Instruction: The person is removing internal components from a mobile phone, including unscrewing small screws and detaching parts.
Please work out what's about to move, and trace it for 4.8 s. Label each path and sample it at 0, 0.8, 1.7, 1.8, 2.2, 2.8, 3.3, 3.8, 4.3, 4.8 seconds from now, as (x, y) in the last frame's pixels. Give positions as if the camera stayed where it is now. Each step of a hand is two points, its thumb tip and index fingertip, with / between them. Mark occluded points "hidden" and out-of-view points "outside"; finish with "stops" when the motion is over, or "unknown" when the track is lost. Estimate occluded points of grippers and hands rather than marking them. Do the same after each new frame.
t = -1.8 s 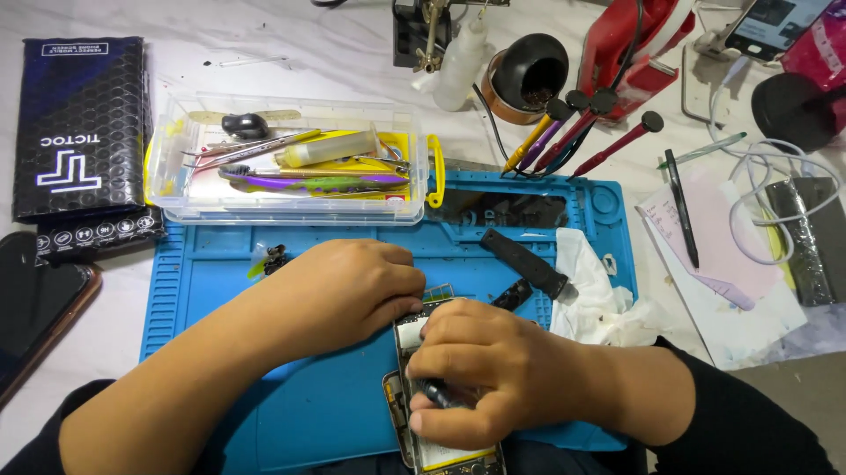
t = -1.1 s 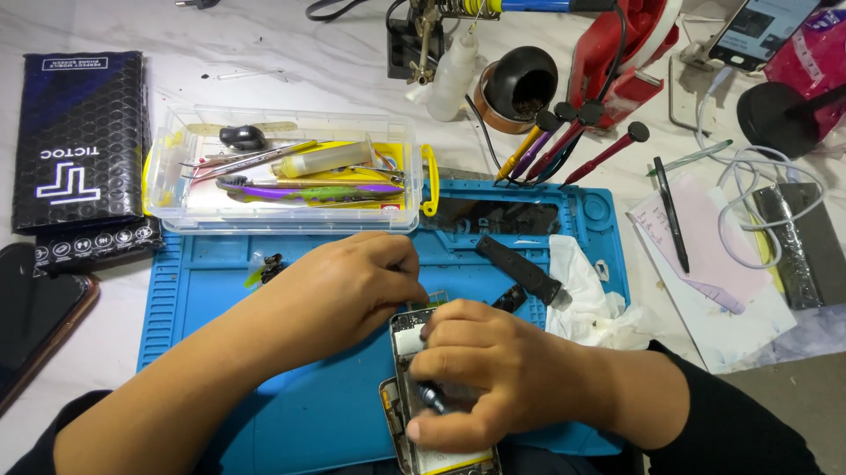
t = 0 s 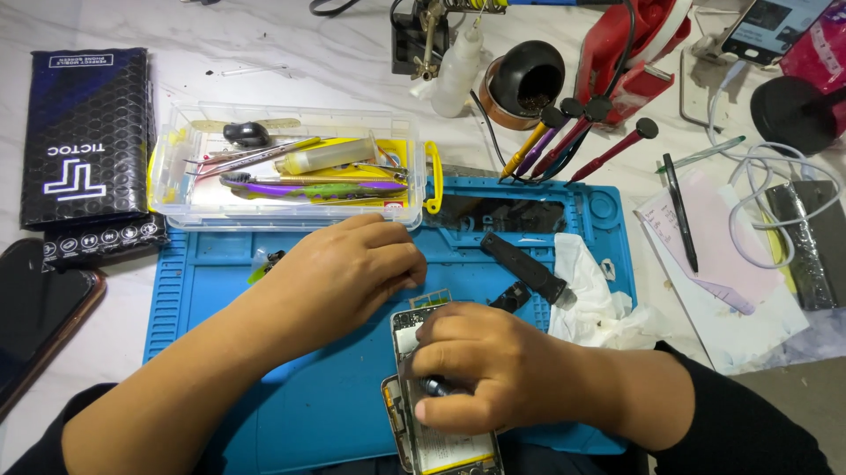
gray precision screwdriver: (438, 387) (431, 385) (526, 260) (521, 260) (513, 266) (506, 272) (494, 281) (453, 290) (438, 308) (427, 312)
left hand: (413, 276)/(410, 285) (414, 278)/(434, 261) (426, 290)/(438, 250) (427, 289)/(438, 252) (418, 291)/(433, 259) (416, 291)/(432, 264) (418, 297)/(432, 264) (384, 307)/(397, 287) (393, 318)/(394, 299) (389, 316)/(396, 299)
right hand: (413, 409)/(419, 408) (414, 414)/(402, 387) (487, 280)/(563, 229) (482, 282)/(555, 231) (474, 287)/(544, 240) (467, 291)/(537, 250) (456, 302)/(520, 265) (432, 319)/(447, 253) (429, 335)/(431, 279) (426, 335)/(425, 289)

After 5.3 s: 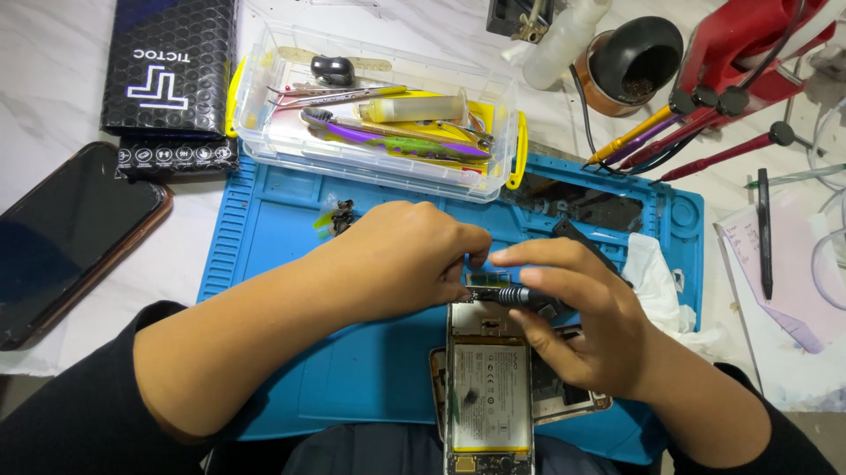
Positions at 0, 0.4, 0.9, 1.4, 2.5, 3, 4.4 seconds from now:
gray precision screwdriver: (518, 296) (508, 305) (527, 296) (523, 297) (527, 304) (523, 310) (580, 202)
left hand: (457, 289)/(466, 271) (456, 288)/(465, 272) (475, 245)/(480, 232) (470, 230)/(471, 218) (448, 218)/(440, 227) (477, 238)/(471, 243) (447, 393)/(543, 344)
right hand: (515, 319)/(527, 280) (520, 318)/(523, 298) (536, 307)/(532, 277) (527, 308)/(527, 272) (523, 316)/(536, 286) (522, 319)/(529, 301) (577, 218)/(599, 172)

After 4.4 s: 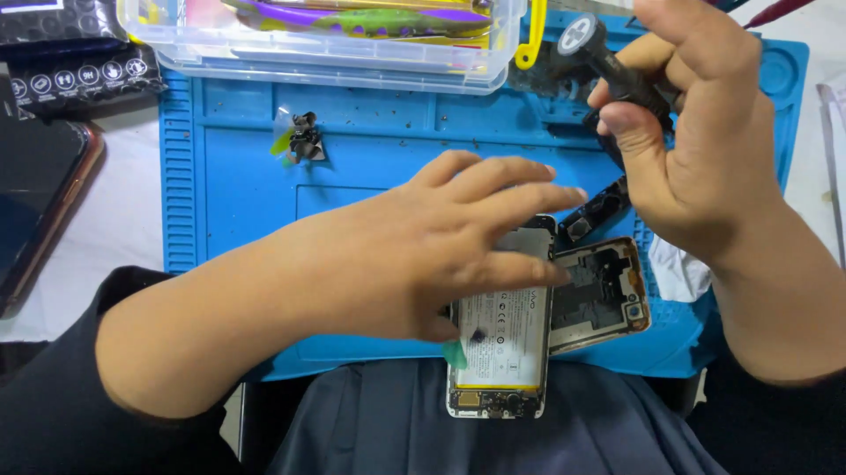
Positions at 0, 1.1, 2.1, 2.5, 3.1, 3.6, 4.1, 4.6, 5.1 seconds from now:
gray precision screwdriver: (615, 73) (596, 194) (808, 136) (766, 114) (695, 191) (720, 204) (717, 235) (713, 200) (726, 224)
opened phone body with exposed battery: (502, 321) (471, 318) (571, 70) (542, 171) (535, 212) (541, 222) (535, 230) (535, 225) (543, 227)
small black speaker module: (595, 214) (582, 209) (810, 79) (824, 63) (653, 110) (665, 116) (638, 132) (610, 121) (626, 129)
left hand: (446, 336)/(560, 276) (477, 304)/(492, 279) (511, 63)/(497, 48) (529, 182)/(544, 97) (545, 169)/(573, 106) (547, 158)/(582, 117) (527, 120)/(576, 126) (528, 122)/(576, 121) (544, 137)/(594, 112)
right hand: (611, 100)/(647, 15) (637, 199)/(607, 187) (739, 145)/(824, 124) (697, 101)/(751, 39) (597, 171)/(650, 99) (615, 164)/(675, 108) (612, 176)/(633, 128) (610, 175)/(656, 108) (624, 177)/(683, 124)

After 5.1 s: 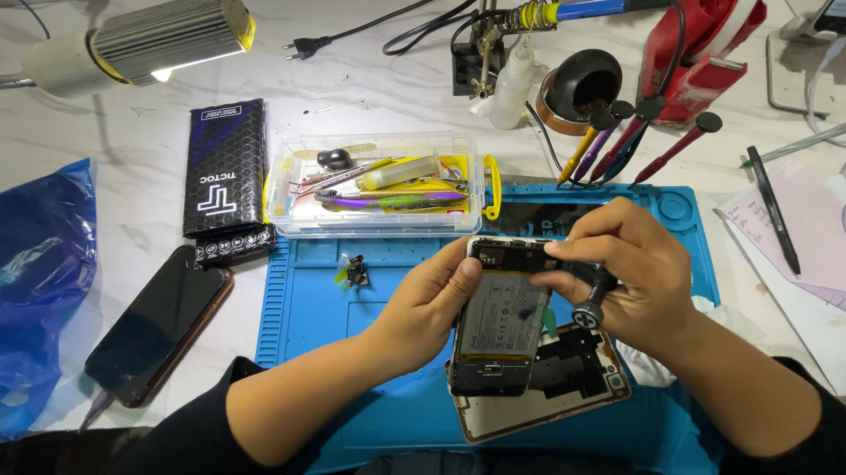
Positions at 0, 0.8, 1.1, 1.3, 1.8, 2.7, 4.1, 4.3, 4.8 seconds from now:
gray precision screwdriver: (594, 302) (594, 303) (593, 287) (609, 249) (597, 202) (539, 271) (568, 251) (552, 266) (559, 272)
opened phone body with exposed battery: (501, 315) (496, 315) (492, 322) (494, 337) (490, 348) (482, 381) (488, 310) (481, 315) (482, 313)
small black speaker module: (512, 256) (511, 257) (515, 257) (518, 269) (561, 272) (540, 338) (512, 249) (507, 255) (507, 257)
left hand: (477, 262)/(513, 248) (470, 265)/(513, 252) (463, 258)/(514, 251) (476, 257)/(512, 272) (496, 305)/(518, 256) (503, 313)/(521, 305) (475, 248)/(494, 256) (474, 249)/(489, 262) (472, 246)/(482, 262)
right hand: (535, 281)/(553, 251) (538, 284)/(551, 242) (541, 268)/(539, 235) (547, 251)/(552, 234) (568, 222)/(569, 227) (506, 300)/(513, 288) (538, 265)/(539, 242) (534, 272)/(534, 253) (539, 283)/(537, 239)

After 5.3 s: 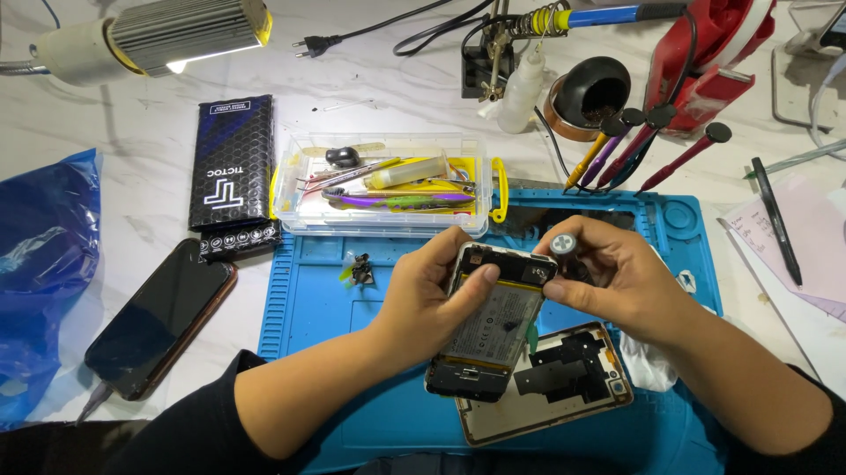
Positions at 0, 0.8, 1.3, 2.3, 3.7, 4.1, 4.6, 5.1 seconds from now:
gray precision screwdriver: (567, 251) (575, 248) (597, 221) (574, 251) (566, 237) (569, 240) (572, 255) (556, 256)
opened phone body with exposed battery: (488, 322) (490, 324) (492, 330) (493, 366) stops
small black speaker module: (510, 267) (511, 267) (517, 271) (513, 296) stops
left hand: (494, 261)/(487, 269) (484, 253)/(489, 274) (491, 259)/(480, 285) (488, 292)/(482, 276) (498, 301)/(516, 286) (511, 302)/(511, 302) (508, 299)/(509, 294) (494, 304)/(506, 301)
right hand: (543, 282)/(535, 255) (546, 276)/(543, 265) (585, 226)/(569, 222) (550, 285)/(590, 218) (544, 269)/(582, 200) (549, 272)/(592, 206) (544, 288)/(604, 223) (533, 289)/(575, 232)

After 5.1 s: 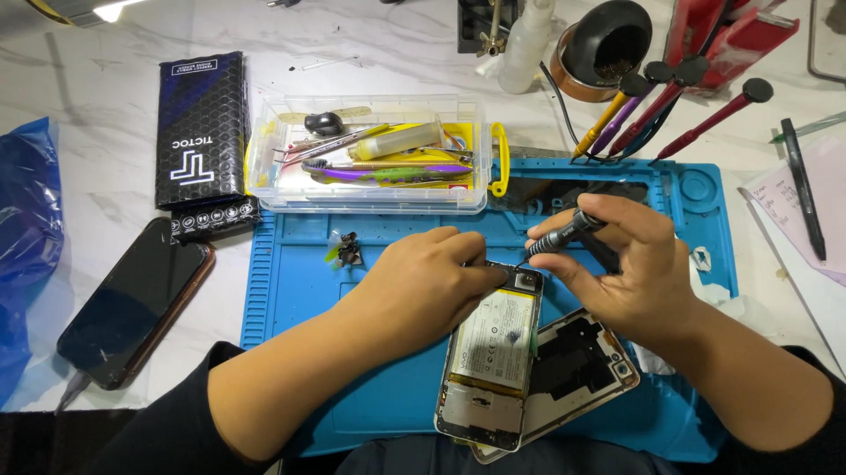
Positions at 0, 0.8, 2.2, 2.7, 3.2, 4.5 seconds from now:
gray precision screwdriver: (562, 234) (573, 205) (582, 217) (568, 220) (558, 224) (548, 242)
left hand: (491, 285)/(504, 281) (493, 277)/(501, 266) (499, 279)/(499, 280) (479, 276)/(505, 270) (481, 288)/(504, 277) (476, 292)/(504, 279)
right hand: (535, 270)/(586, 207) (551, 235)/(600, 165) (555, 252)/(618, 182) (542, 253)/(593, 186) (533, 263)/(572, 196) (527, 279)/(569, 226)

